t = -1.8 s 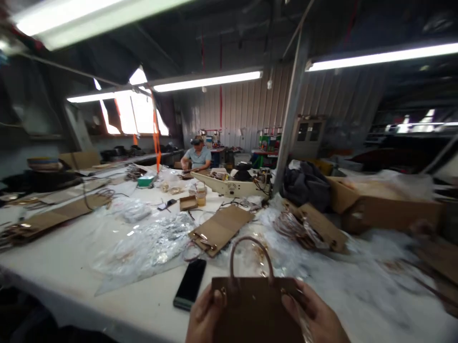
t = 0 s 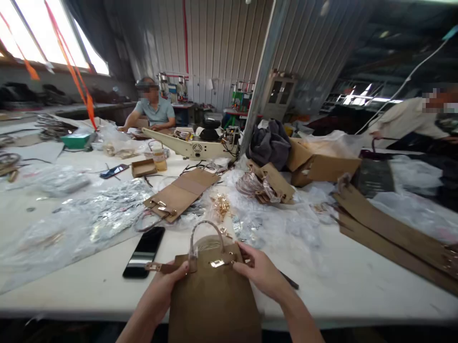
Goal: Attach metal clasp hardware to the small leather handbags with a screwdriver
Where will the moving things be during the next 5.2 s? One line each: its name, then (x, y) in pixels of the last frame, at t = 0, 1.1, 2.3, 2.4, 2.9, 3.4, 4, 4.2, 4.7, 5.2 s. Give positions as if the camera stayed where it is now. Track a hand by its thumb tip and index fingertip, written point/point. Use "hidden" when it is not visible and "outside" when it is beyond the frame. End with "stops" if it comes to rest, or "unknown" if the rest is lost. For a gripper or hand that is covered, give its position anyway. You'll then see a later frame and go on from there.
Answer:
brown leather handbag: (213, 297) (211, 311) (208, 310) (207, 310) (206, 310) (204, 308) (205, 314) stops
left hand: (193, 261)/(197, 259) (191, 266)/(193, 261) (192, 268)/(194, 264) stops
right hand: (238, 262)/(234, 241) (234, 242)/(231, 237) (216, 265)/(208, 265) (217, 265)/(207, 267) (215, 267)/(205, 263) (215, 268)/(205, 267) (214, 269)/(206, 270) (212, 271)/(205, 274) stops

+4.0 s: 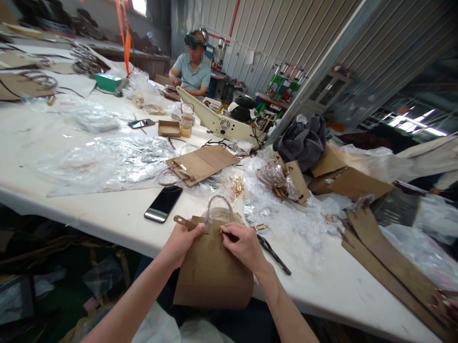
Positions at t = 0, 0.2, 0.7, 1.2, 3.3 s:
brown leather handbag: (214, 263) (214, 262) (214, 264) (215, 263) (226, 260)
right hand: (226, 233)/(220, 231) (225, 234)/(219, 234) (224, 233)/(218, 235) (223, 234)/(218, 236) (233, 238)/(234, 238)

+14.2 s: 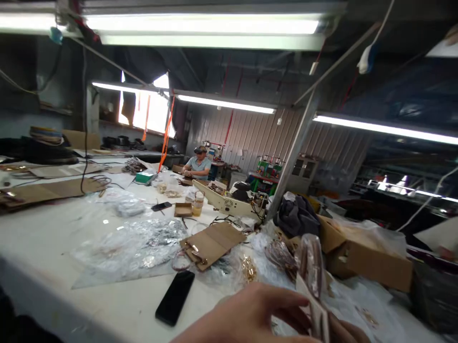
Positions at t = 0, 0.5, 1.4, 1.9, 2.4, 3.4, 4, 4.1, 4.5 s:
brown leather handbag: (307, 333) outside outside outside outside outside outside outside outside

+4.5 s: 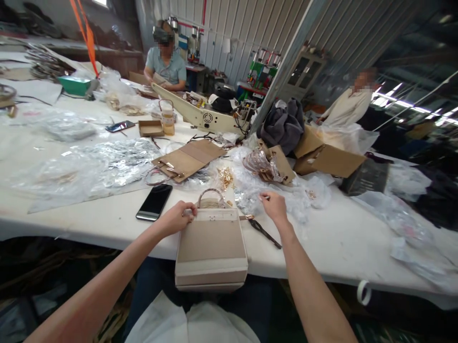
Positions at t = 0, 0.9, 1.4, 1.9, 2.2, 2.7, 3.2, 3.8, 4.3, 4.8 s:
small metal clasp backing plate: (263, 196) (212, 216) (212, 217) stops
left hand: (191, 217)/(195, 217) (203, 222)/(197, 215) stops
right hand: (262, 197)/(260, 197) (216, 216)/(210, 217) (217, 216)/(210, 218) (217, 218)/(210, 222) (218, 218)/(215, 221) (218, 218)/(214, 221) (216, 217)/(210, 216) (211, 216)/(210, 221) (218, 218)/(214, 216) (216, 218)/(212, 218)

